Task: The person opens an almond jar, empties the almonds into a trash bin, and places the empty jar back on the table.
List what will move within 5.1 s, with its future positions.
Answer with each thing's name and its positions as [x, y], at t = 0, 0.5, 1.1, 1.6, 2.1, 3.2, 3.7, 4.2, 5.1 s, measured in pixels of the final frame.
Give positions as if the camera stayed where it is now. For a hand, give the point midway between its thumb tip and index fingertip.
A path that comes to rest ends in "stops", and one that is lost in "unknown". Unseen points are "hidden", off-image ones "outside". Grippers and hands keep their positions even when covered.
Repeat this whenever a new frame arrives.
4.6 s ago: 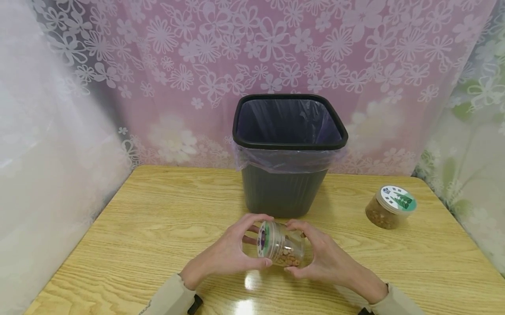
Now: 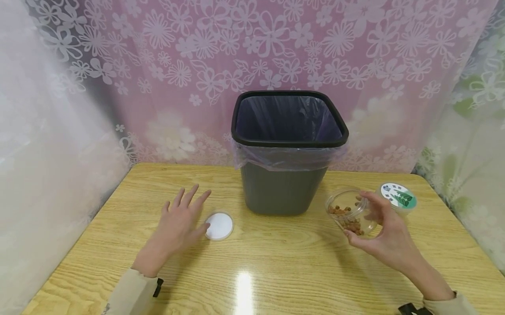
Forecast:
clear plastic almond jar: [353, 212] [363, 207] [373, 200] [381, 191] [387, 180] [388, 148] [387, 137] [381, 124] [360, 103]
left hand: [215, 207] [210, 188] [215, 176] [224, 165] [233, 158] [259, 153] [266, 153] [274, 155] [282, 155]
right hand: [359, 212] [370, 207] [380, 196] [393, 190] [399, 180] [399, 149] [399, 138] [387, 125] [358, 109]

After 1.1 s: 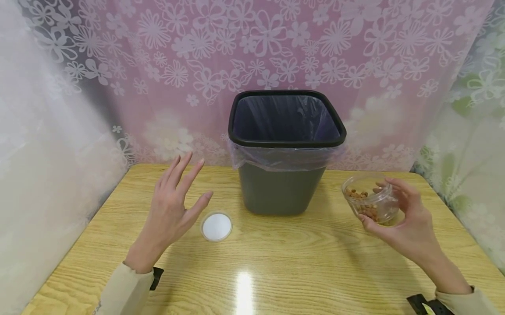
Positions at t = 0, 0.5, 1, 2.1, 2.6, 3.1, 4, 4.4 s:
clear plastic almond jar: [372, 199] [379, 190] [385, 179] [386, 147] [385, 136] [379, 123] [357, 102] [349, 98]
left hand: [212, 177] [221, 165] [229, 159] [256, 154] [263, 153] [271, 155] [279, 155] [280, 155]
right hand: [378, 196] [391, 190] [397, 180] [397, 149] [397, 137] [384, 124] [356, 108] [346, 113]

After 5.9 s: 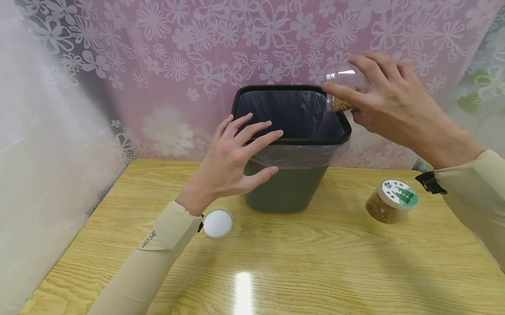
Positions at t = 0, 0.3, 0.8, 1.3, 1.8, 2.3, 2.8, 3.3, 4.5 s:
clear plastic almond jar: [351, 88] [349, 87] [346, 88] [345, 88] [341, 89] [334, 94] [337, 93] [349, 94] [377, 110]
right hand: [346, 102] [346, 101] [343, 103] [343, 103] [341, 101] [339, 103] [341, 102] [347, 105] [381, 119]

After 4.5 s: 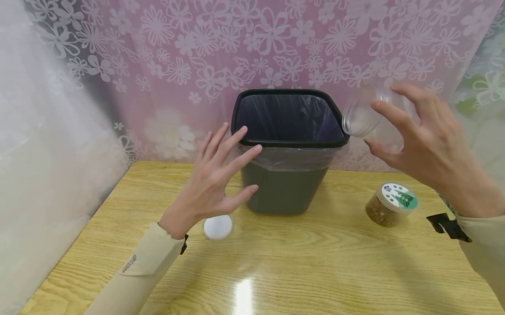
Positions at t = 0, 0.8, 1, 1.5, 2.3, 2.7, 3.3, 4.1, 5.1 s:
clear plastic almond jar: [374, 114] [388, 133] [391, 138] [390, 154] [390, 176] [386, 184] [374, 198] [356, 209] [336, 222]
left hand: [263, 167] [255, 181] [254, 183] [252, 188] [248, 199] [245, 205] [244, 213] [243, 219] [239, 221]
right hand: [377, 122] [396, 141] [400, 145] [405, 160] [401, 182] [397, 191] [381, 202] [363, 214] [342, 224]

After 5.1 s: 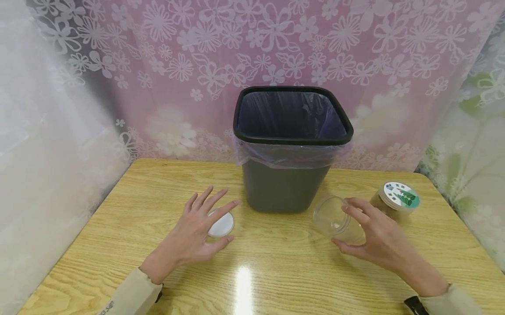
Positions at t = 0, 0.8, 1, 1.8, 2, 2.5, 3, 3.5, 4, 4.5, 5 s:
clear plastic almond jar: [339, 220] [317, 229] [312, 229] [285, 231] [279, 232] [268, 229] [259, 230] [253, 230] [251, 228] [246, 230] [246, 231]
left hand: [241, 219] [228, 212] [226, 212] [218, 209] [216, 207] [209, 203] [203, 201] unknown
right hand: [344, 222] [322, 230] [317, 230] [291, 233] [285, 232] [275, 228] [267, 228] [262, 227] [256, 226] [250, 229] [252, 230]

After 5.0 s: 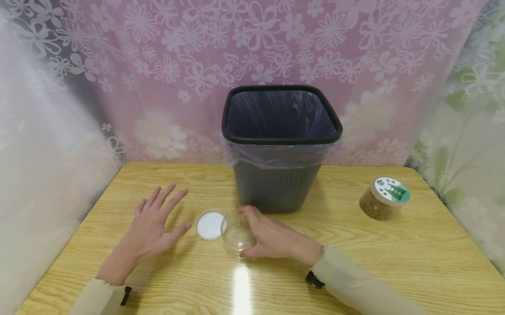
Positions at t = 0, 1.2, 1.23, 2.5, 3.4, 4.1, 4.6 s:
left hand: [194, 207] [213, 219] [213, 219] [224, 226] [233, 228] [241, 233] [246, 235]
right hand: [244, 232] [275, 237] [276, 237] [307, 229] [327, 212] [346, 202] [360, 195]

